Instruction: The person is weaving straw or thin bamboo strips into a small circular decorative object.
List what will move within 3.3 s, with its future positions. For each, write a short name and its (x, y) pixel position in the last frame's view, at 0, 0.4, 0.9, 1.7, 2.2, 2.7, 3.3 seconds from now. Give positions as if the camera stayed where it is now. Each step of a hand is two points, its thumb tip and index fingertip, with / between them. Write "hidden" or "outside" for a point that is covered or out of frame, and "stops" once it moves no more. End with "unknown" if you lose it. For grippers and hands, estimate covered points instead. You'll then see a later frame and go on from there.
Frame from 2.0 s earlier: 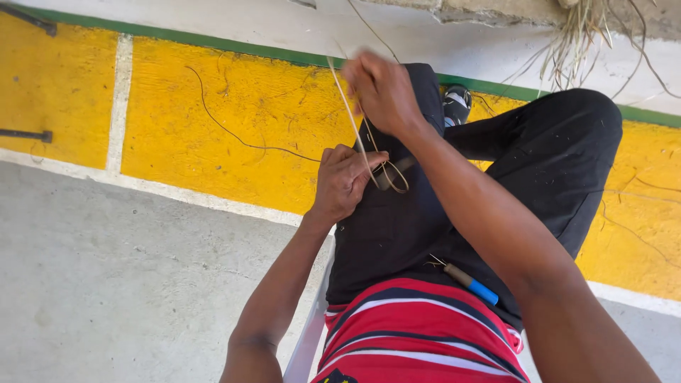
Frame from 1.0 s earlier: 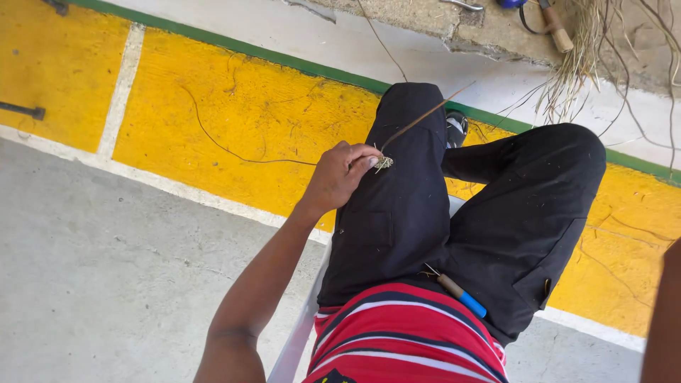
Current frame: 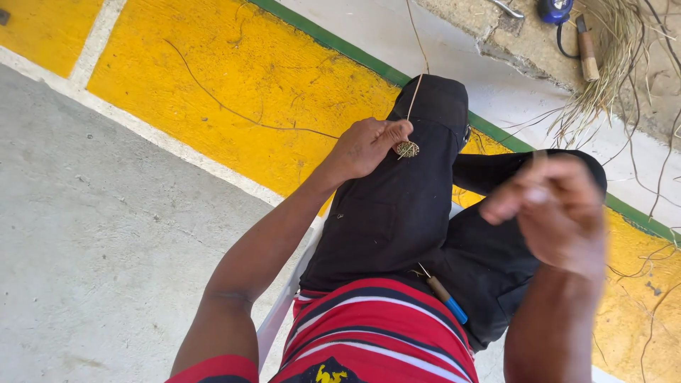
small round woven straw ornament: (406, 149) (405, 148) (405, 149) (425, 172) (388, 139) (385, 151) (396, 152)
long thin straw weaving strip: (415, 96) (423, 88) (427, 202) (377, 236) (510, 187) (522, 176) (436, 230)
left hand: (407, 127)/(392, 148) (402, 156)/(406, 144) (403, 156)/(406, 140) (414, 180)/(423, 155) (379, 144)/(391, 124) (376, 149)/(383, 143) (387, 155)/(395, 150)
right hand: (526, 189)/(514, 184) (420, 150)/(421, 143) (415, 157)/(415, 148) (430, 138)/(425, 133) (402, 148)/(404, 133) (397, 154)/(401, 150) (412, 128)/(408, 128)

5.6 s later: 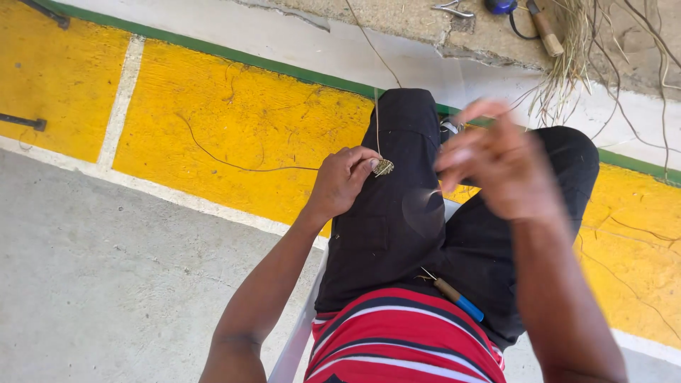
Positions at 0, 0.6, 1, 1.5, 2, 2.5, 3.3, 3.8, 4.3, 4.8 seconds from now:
small round woven straw ornament: (383, 167) (390, 182) (398, 176) (393, 178) (394, 178) (394, 178) (384, 214) (362, 171) (365, 172) (368, 175)
long thin straw weaving strip: (377, 117) (395, 113) (471, 195) (358, 121) (342, 127) (340, 135) (405, 153) (477, 178) (495, 183) (410, 259)
left hand: (375, 160)/(377, 156) (390, 168)/(386, 177) (391, 159)/(390, 171) (387, 173)/(395, 173) (388, 173)/(396, 170) (389, 172)/(397, 169) (367, 205)/(378, 193) (352, 169)/(361, 162) (359, 171)/(363, 165) (364, 177)/(370, 168)
right hand: (475, 145)/(478, 117) (413, 186)/(409, 188) (588, 244)/(562, 234) (403, 172)/(401, 165) (399, 173)/(398, 165) (399, 174)/(397, 168) (439, 92)/(440, 92) (370, 174)/(372, 167) (375, 173)/(376, 166) (379, 175)/(375, 167)

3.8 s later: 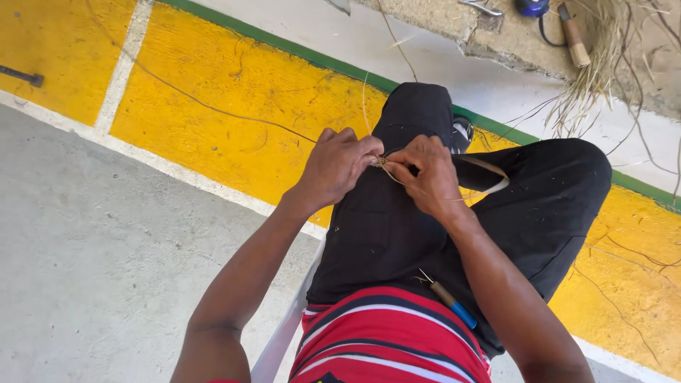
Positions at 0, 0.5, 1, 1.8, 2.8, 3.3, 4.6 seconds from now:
small round woven straw ornament: (380, 162) (382, 163) (386, 167) (392, 170) (387, 167) (404, 181) (406, 172)
long thin straw weaving strip: (500, 181) (519, 188) (423, 258) (409, 201) (434, 236) (447, 254) (313, 114)
left hand: (370, 159)/(380, 152) (376, 162)/(381, 155) (381, 168)/(389, 159) (382, 170)/(395, 162) (380, 157)/(381, 149) (398, 166)/(403, 172) (405, 173)/(403, 165)
right hand: (388, 165)/(390, 158) (392, 165)/(395, 158) (399, 168)/(396, 159) (384, 111)/(383, 119) unknown

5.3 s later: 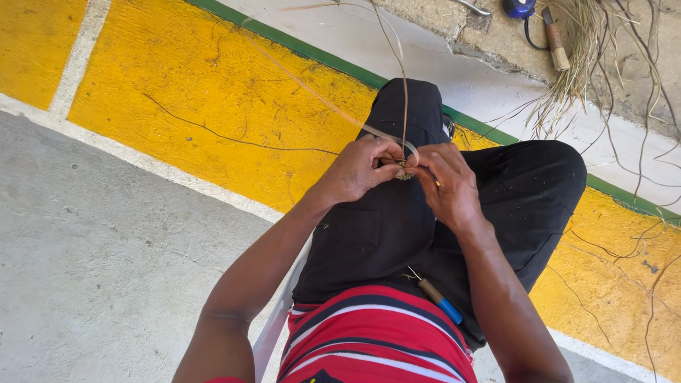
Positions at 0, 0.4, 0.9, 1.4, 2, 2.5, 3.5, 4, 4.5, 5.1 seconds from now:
small round woven straw ornament: (404, 170) (406, 178) (403, 183) (371, 153) (378, 162) (382, 166) (392, 174) (392, 178) (398, 168) (400, 168)
long thin straw weaving strip: (335, 109) (350, 119) (342, 133) (442, 211) (456, 220) (410, 238) (401, 186) (411, 155) (425, 115) (433, 178)
left hand: (401, 172)/(401, 161) (396, 166)/(406, 163) (391, 174)/(403, 168) (360, 147)/(373, 140) (371, 164)/(376, 156) (376, 170)/(383, 163) (381, 179)/(395, 171) (380, 185)/(396, 176) (391, 162)/(393, 159) (397, 139)/(395, 157)
right hand: (411, 169)/(412, 160) (419, 172)/(417, 162) (422, 146)/(419, 141) (381, 158)/(384, 146) (386, 167)/(388, 160) (396, 158)/(391, 152) (393, 156)/(384, 152) unknown

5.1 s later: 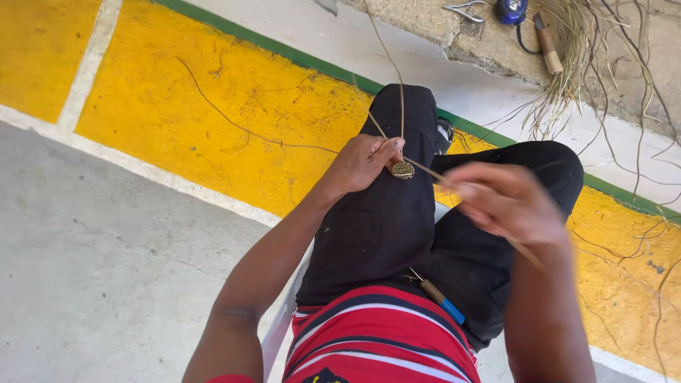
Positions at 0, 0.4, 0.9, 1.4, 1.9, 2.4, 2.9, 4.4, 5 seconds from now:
small round woven straw ornament: (402, 169) (404, 170) (404, 166) (405, 166) (405, 171) (403, 170) (413, 154) (413, 170) (388, 161)
long thin straw weaving strip: (436, 177) (466, 145) (378, 183) (382, 172) (406, 163) (414, 159) (359, 199) (422, 121) (374, 184)
awl with blue and brown handle: (441, 299) (441, 299) (441, 299) (441, 299) (441, 299) (441, 299) (436, 291) (427, 196) (415, 198)
left hand: (400, 141)/(397, 159) (402, 133)/(398, 163) (392, 148)/(403, 160) (397, 155)/(406, 159) (399, 160)/(405, 161) (402, 161)/(404, 160) (401, 150)/(405, 156) (407, 175)/(403, 170) (377, 165)/(372, 152)
right hand: (468, 191)/(452, 188) (566, 216)/(560, 205) (419, 168)/(425, 163) (419, 168)/(425, 164) (414, 169)/(414, 162) (414, 169)/(416, 161) (429, 292)/(437, 275) (419, 192)/(417, 176) (413, 174)/(398, 165)

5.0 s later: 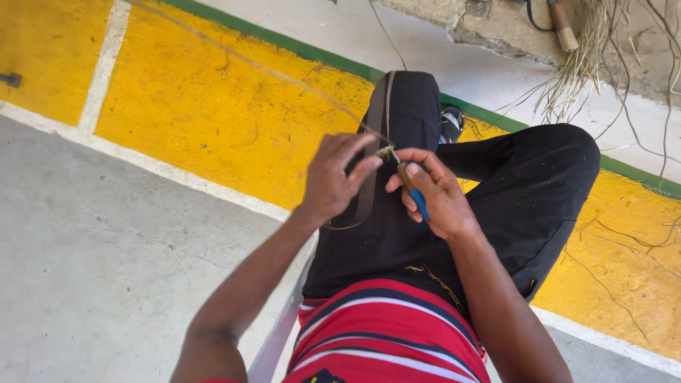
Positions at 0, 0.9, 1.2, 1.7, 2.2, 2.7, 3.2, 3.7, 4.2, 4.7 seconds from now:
long thin straw weaving strip: (370, 176) (359, 49) (346, 28) (346, 75) (345, 89) (382, 102) (377, 82) (410, 106) (417, 116) (419, 118)
left hand: (373, 157)/(367, 144) (387, 163)/(385, 154) (385, 164)/(385, 154) (380, 161)/(382, 149) (377, 165)/(381, 155) (381, 159)/(376, 152) (380, 164)/(379, 155) (377, 168)/(375, 159) (381, 162)/(380, 155) (377, 167)/(380, 157)
right hand: (410, 165)/(397, 156) (398, 182)/(397, 157) (397, 183)/(396, 159) (395, 182)/(391, 158) (389, 185)/(391, 160) stops

